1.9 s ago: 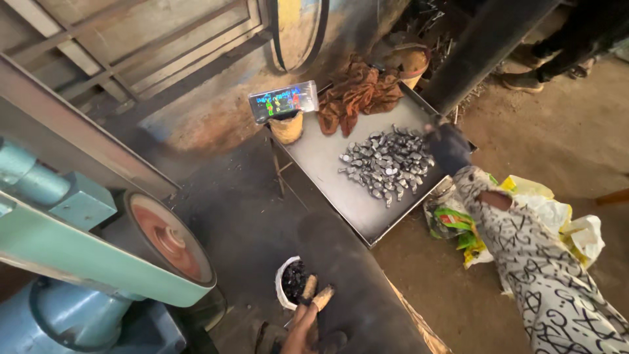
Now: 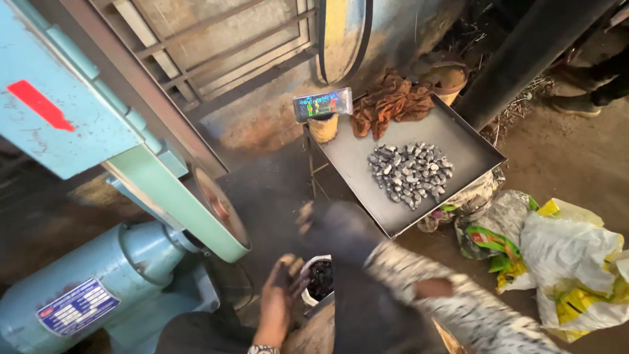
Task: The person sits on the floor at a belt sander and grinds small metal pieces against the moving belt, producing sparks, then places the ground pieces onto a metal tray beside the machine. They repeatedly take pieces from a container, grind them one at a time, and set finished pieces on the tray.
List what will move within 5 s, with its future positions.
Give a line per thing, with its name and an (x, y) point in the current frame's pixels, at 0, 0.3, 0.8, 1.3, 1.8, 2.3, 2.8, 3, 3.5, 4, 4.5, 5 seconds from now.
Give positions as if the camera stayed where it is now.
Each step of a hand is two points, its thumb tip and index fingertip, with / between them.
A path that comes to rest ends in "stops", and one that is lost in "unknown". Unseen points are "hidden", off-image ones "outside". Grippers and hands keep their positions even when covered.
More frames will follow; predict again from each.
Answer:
small metal piece: hidden (259, 290) (260, 287) (262, 283) (264, 282) (260, 265) (258, 258) (263, 262) (264, 247) (264, 266) (271, 253) (256, 257)
left hand: (285, 274)/(290, 259) (244, 282)/(245, 275) (249, 275)/(248, 268) (252, 275)/(259, 269) (250, 273)/(258, 269) (250, 270)/(258, 266) (255, 270)/(257, 258) (256, 275)/(258, 265) (265, 267)/(264, 247) (254, 268)/(258, 257) (265, 267)/(264, 251) (258, 268)/(258, 255)
right hand: (305, 220)/(301, 214) (268, 285)/(266, 275) (265, 284)/(267, 297) (267, 283)/(263, 297) (265, 283)/(262, 298) (261, 266)/(257, 276) (263, 263)/(262, 272) (265, 278)/(264, 271) (270, 243)/(271, 249) (264, 270)/(264, 263) (274, 252)/(277, 257) (265, 265)/(264, 265)

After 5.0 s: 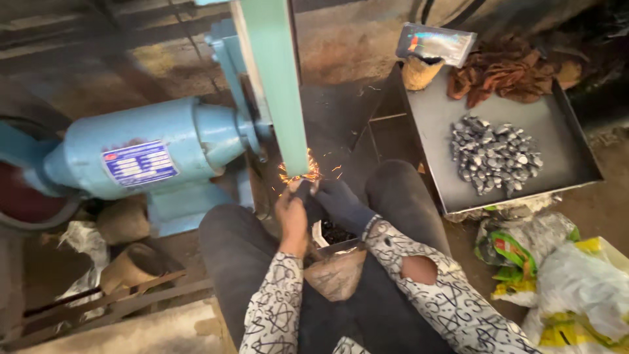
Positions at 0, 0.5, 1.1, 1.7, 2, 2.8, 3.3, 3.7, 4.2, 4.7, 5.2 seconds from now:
small metal piece: (305, 181) (341, 206) hidden hidden hidden hidden hidden hidden hidden hidden hidden
small metal piece: hidden hidden (467, 122) (316, 183) (301, 208) (309, 183) (308, 197) (317, 172) (313, 199) (312, 174) (308, 181)
left hand: (302, 192)/(306, 180) (339, 240)/(341, 209) (360, 245)/(368, 224) (305, 200)/(311, 187) (296, 197)/(297, 191) (300, 188)/(307, 183) (297, 202)/(296, 186) (314, 197)/(317, 177) (302, 195)/(308, 189) (310, 193)/(314, 174) (306, 194)/(309, 183)
right hand: (313, 192)/(310, 192) (407, 144)/(410, 130) (468, 129)/(467, 119) (320, 199)/(322, 181) (315, 204)/(315, 196) (312, 188)/(306, 195) (315, 197)/(312, 200) (324, 171)/(320, 180) (318, 202)/(323, 207) (320, 167)/(316, 174) (313, 194)/(308, 195)

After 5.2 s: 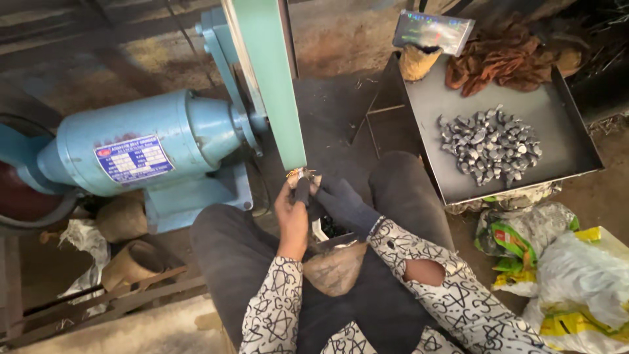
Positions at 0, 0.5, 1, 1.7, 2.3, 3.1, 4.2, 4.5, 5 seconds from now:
small metal piece: (306, 174) (319, 188) hidden hidden hidden hidden hidden hidden hidden
left hand: (304, 187)/(306, 176) (313, 210)/(313, 186) (341, 217)/(349, 195) (293, 186)/(302, 182) (299, 195)/(304, 183) (306, 197)/(305, 178) (303, 186)/(305, 177) (310, 211)/(309, 186) (333, 200)/(341, 194)
right hand: (311, 187)/(306, 188) (340, 186)/(339, 173) (405, 126)/(408, 122) (311, 189)/(305, 196) (309, 192)/(310, 184) (316, 187)/(317, 189) (310, 185)/(310, 188) (339, 185)/(336, 173) (381, 149)/(377, 139)

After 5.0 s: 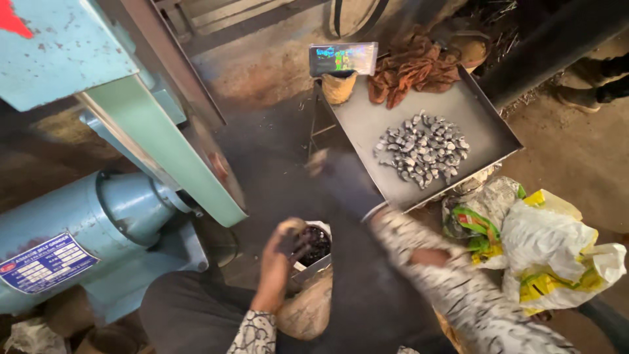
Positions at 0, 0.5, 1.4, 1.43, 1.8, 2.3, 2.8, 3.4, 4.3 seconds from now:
small metal piece: hidden (262, 253) (258, 225) (260, 236) (256, 209) (260, 233) (262, 220) (257, 219) hidden
small metal piece: hidden (357, 139) (357, 139) (357, 139) (357, 139) (357, 139) (357, 139) (357, 139) (267, 230)
left hand: (288, 237)/(296, 227) (247, 242)/(256, 228) (250, 240)/(252, 228) (249, 239)/(250, 227) (264, 233)/(261, 211) (249, 231)/(253, 222) (257, 232)/(261, 217) (258, 228)/(257, 218) (268, 249)/(257, 224)
right hand: (321, 177)/(315, 168) (266, 250)/(265, 263) (261, 243)/(261, 232) (261, 247)/(260, 240) (264, 209)/(263, 215) (259, 242)/(260, 230) (271, 217)/(271, 222) (264, 230)/(269, 231) (280, 219)/(274, 216)

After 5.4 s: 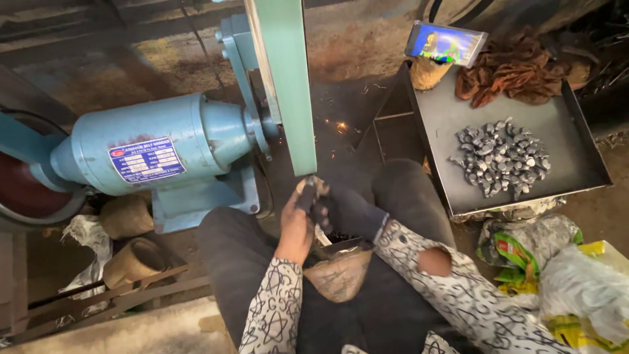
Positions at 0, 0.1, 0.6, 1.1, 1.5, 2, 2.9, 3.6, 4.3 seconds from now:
small metal piece: (312, 182) (311, 186) (323, 171) (319, 196) (318, 194) (324, 181) hidden hidden hidden
left hand: (309, 189)/(316, 182) (307, 196)/(311, 185) (323, 199)/(326, 177) (308, 191)/(312, 187) (304, 192)/(310, 183) (316, 191)/(321, 176) (321, 228)/(325, 201) (304, 208)/(306, 194) (303, 192)/(312, 184)
right hand: (320, 188)/(317, 199) (320, 197)/(317, 200) (326, 173)/(322, 181) (325, 195)/(322, 204) (319, 195)/(321, 194) (330, 181)/(330, 186) (382, 178)/(382, 167) (320, 203)/(321, 196) (319, 183)/(317, 193)

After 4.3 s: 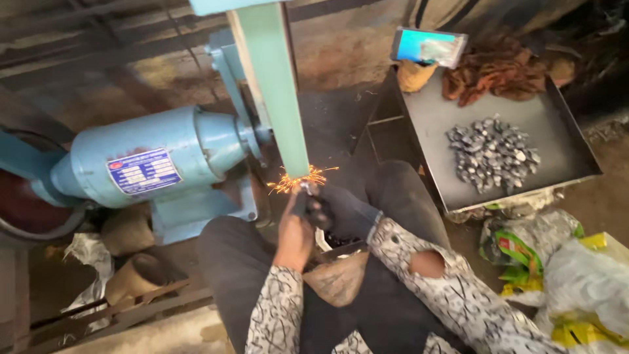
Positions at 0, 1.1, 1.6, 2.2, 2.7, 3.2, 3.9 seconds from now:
small metal piece: (308, 186) (316, 176) (318, 196) (313, 201) (313, 176) (310, 192) (316, 191)
left hand: (299, 197)/(307, 189) (312, 193)/(316, 176) (311, 197)/(311, 188) (299, 198)/(304, 191) (310, 192)/(314, 175) (310, 202)/(308, 187) (316, 205)/(316, 190)
right hand: (313, 188)/(312, 197) (322, 178)/(319, 182) (327, 195)/(322, 202) (314, 210)/(313, 196) (319, 169)/(316, 175) (318, 200)/(318, 204) (331, 201)/(330, 191)

